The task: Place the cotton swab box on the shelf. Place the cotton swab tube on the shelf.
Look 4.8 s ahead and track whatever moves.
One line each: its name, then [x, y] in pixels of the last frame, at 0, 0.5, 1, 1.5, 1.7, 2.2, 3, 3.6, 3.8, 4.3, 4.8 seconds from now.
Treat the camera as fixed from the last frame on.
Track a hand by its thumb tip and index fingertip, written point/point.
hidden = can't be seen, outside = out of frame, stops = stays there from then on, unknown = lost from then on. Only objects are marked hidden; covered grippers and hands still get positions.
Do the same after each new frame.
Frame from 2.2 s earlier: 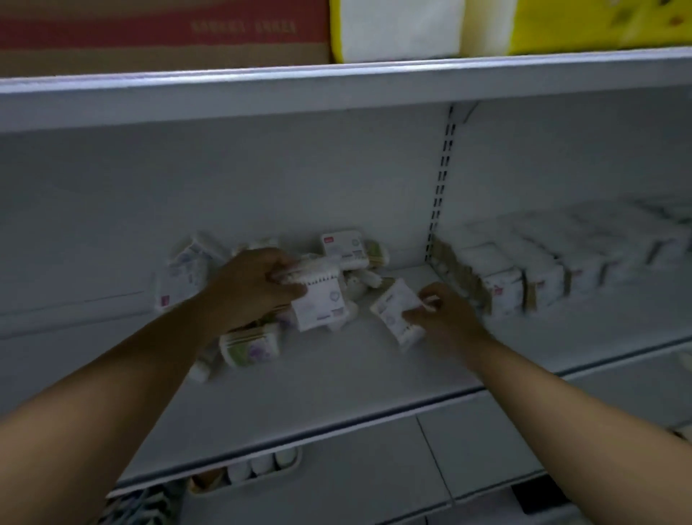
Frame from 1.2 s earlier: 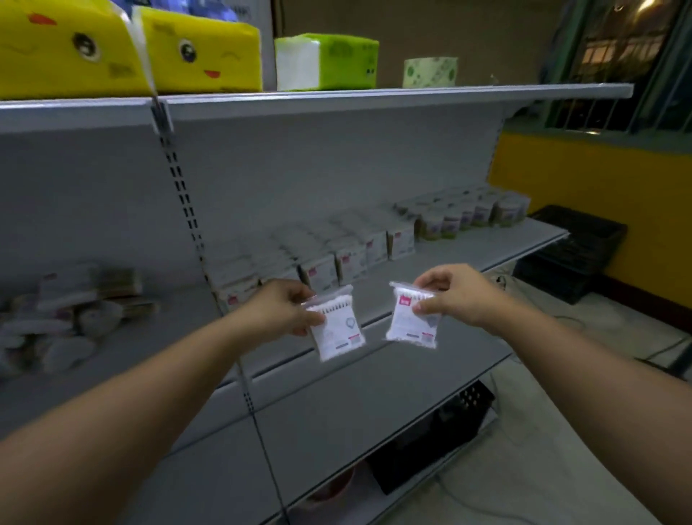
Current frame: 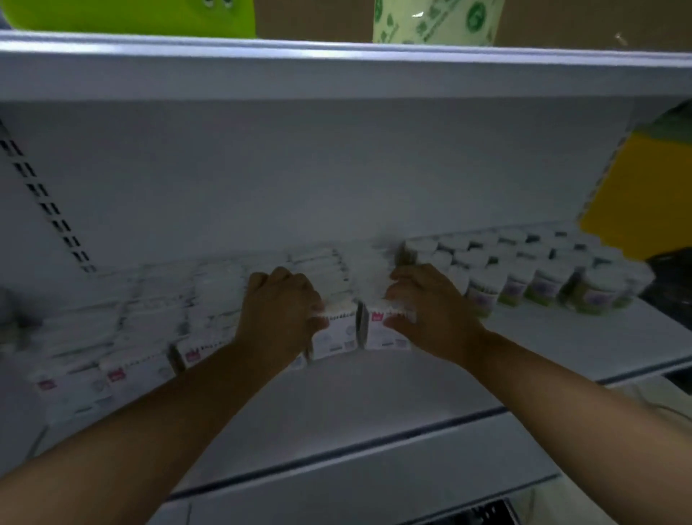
heart-shaped cotton swab tube with rose label: hidden hidden hidden hidden outside outside outside outside outside outside [485, 374]
heart-shaped cotton swab tube with rose label: outside outside outside outside outside outside outside outside outside outside [566, 392]
left hand: [329, 316]/[319, 300] [327, 318]/[314, 291] [92, 388]/[74, 319] outside outside outside outside outside outside outside/[293, 492] [502, 382]/[493, 342]
right hand: [388, 323]/[391, 301] [391, 332]/[383, 298] [310, 340]/[288, 319] outside outside outside outside outside outside outside [585, 369]/[610, 361]

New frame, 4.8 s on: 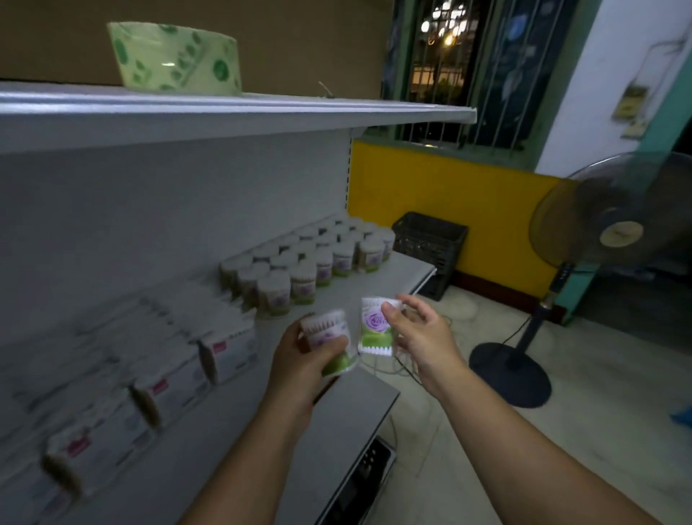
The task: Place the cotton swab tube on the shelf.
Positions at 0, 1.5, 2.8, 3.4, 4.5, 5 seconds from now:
heart-shaped cotton swab tube with rose label: [329, 342] [333, 272] stops
heart-shaped cotton swab tube with rose label: [378, 326] [359, 263] hidden hidden hidden hidden
left hand: [342, 341]/[326, 316] [349, 294]/[327, 275] unknown
right hand: [382, 305]/[392, 294] [366, 276]/[388, 284] unknown

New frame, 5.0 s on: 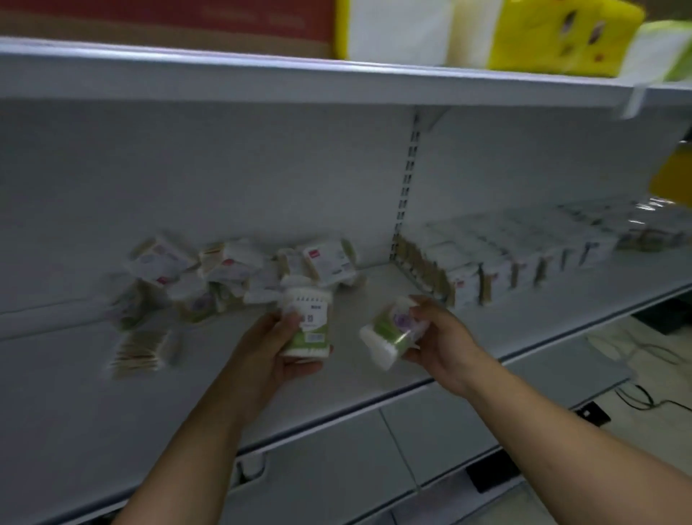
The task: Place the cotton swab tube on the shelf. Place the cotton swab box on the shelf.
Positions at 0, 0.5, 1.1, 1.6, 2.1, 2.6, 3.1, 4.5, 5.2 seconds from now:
heart-shaped cotton swab tube with rose label: [307, 323] [686, 331] outside [647, 250] [632, 239] stops
heart-shaped cotton swab tube with rose label: [394, 331] outside outside outside [655, 238] [682, 233] hidden hidden hidden
white cotton swab pack with red logo: hidden hidden hidden hidden hidden hidden hidden [236, 333] [150, 322]
left hand: [295, 315]/[310, 310] outside/[690, 323] outside [656, 261]/[644, 239] [644, 247]/[619, 223] [643, 266]/[607, 244] [561, 291]/[529, 259] [248, 346]/[230, 315] [177, 334]/[185, 316]
right hand: [405, 313]/[399, 304] outside outside [690, 249]/outside [658, 237]/[656, 235] [691, 232]/[676, 226] [589, 282]/[558, 247] [267, 338]/[270, 328] [251, 309]/[278, 300]

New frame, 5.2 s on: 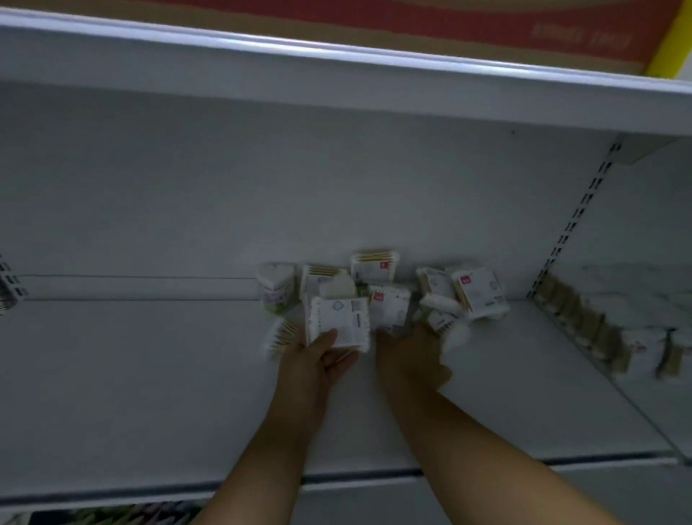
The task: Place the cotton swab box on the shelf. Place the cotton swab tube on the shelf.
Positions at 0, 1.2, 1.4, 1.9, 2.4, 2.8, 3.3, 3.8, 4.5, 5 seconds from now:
white cotton swab pack with red logo: [338, 323] outside outside outside outside outside outside hidden hidden hidden
white cotton swab pack with red logo: [389, 307] outside outside outside outside outside outside hidden hidden hidden
heart-shaped cotton swab tube with rose label: [277, 286] [277, 286] [277, 286] [277, 286] [277, 286] [277, 286] [277, 286] [277, 286] [278, 286] [283, 269]
heart-shaped cotton swab tube with rose label: [337, 287] [337, 287] [337, 287] [337, 287] [337, 287] [337, 287] [337, 287] [337, 287] [332, 309] [385, 329]
left hand: [336, 334]/[337, 316] [677, 421]/[674, 415] outside/[683, 432] [641, 361]/[634, 350] [639, 365]/[606, 317] [645, 374]/[582, 329] [447, 415]/[418, 361] [272, 363]/[269, 342] [281, 297]/[272, 262] [282, 262]/[271, 249]
right hand: [388, 322]/[410, 317] outside outside outside outside outside [559, 413]/[551, 412] [385, 356]/[369, 318] [326, 318]/[325, 280] [369, 326]/[390, 288]

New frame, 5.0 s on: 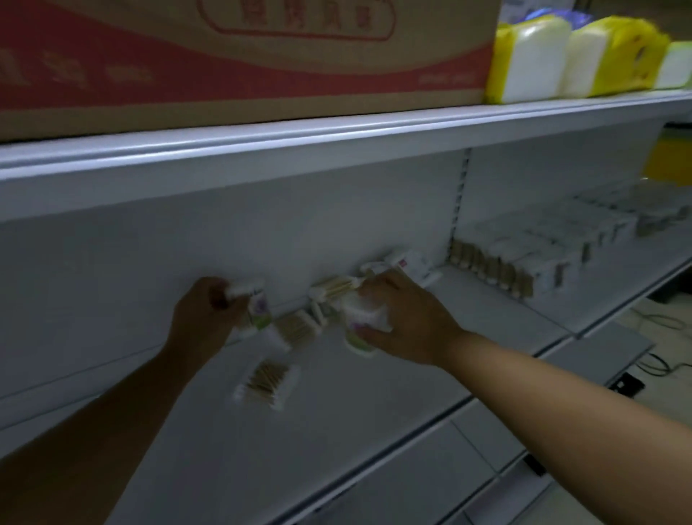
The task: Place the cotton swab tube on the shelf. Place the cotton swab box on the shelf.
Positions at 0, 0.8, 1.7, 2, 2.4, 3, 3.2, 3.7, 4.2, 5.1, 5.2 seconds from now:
heart-shaped cotton swab tube with rose label: [249, 306] [639, 282] outside outside outside outside outside outside hidden hidden hidden
heart-shaped cotton swab tube with rose label: [365, 324] outside outside outside outside outside outside hidden hidden hidden hidden
left hand: [245, 300]/[228, 291] [619, 267]/[621, 256] outside outside outside outside outside outside [649, 250]/[608, 230] [489, 292]/[450, 270] [465, 299]/[427, 277]
right hand: [353, 326]/[357, 288] [689, 281]/outside outside outside outside outside outside outside [673, 235]/[642, 213] [497, 256]/[464, 239] [484, 260]/[455, 244]

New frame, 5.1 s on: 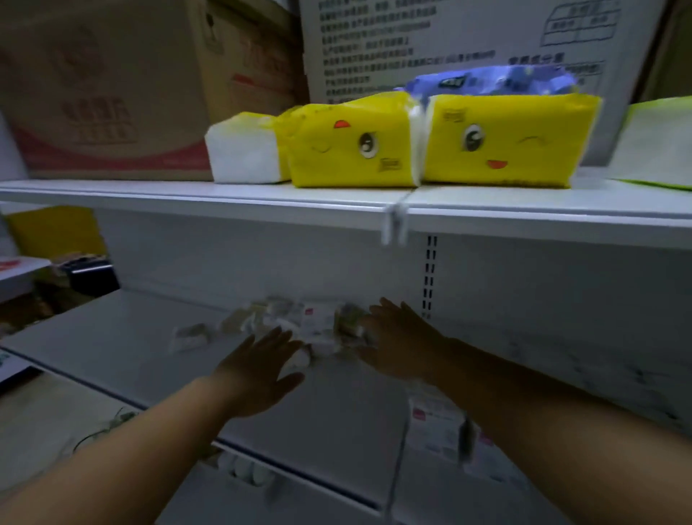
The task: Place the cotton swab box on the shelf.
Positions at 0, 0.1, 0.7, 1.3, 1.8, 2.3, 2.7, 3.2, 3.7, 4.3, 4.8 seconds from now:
white cotton swab pack with red logo: [190, 338] [190, 338] [190, 338] [194, 339] [164, 308] [158, 312] [183, 336] [232, 522] outside [605, 494] [597, 479]
white cotton swab pack with red logo: [237, 320] [237, 320] [237, 320] [236, 316] [227, 320] [203, 339] [214, 395] outside outside outside [664, 506]
left hand: [302, 370]/[303, 332] [277, 360]/[280, 326] [162, 368]/[180, 340] [190, 350]/[202, 313] [154, 300]/[176, 302] [158, 311]/[169, 307] [179, 345]/[181, 336] [230, 522]/outside outside [612, 498]/[599, 458] [578, 474]/[574, 440]
right hand: [352, 347]/[355, 317] [332, 342]/[339, 315] [211, 372]/[229, 341] [215, 333]/[230, 308] [193, 332]/[225, 316] [203, 332]/[191, 336] [187, 402]/[190, 398] outside outside outside [691, 514]/outside

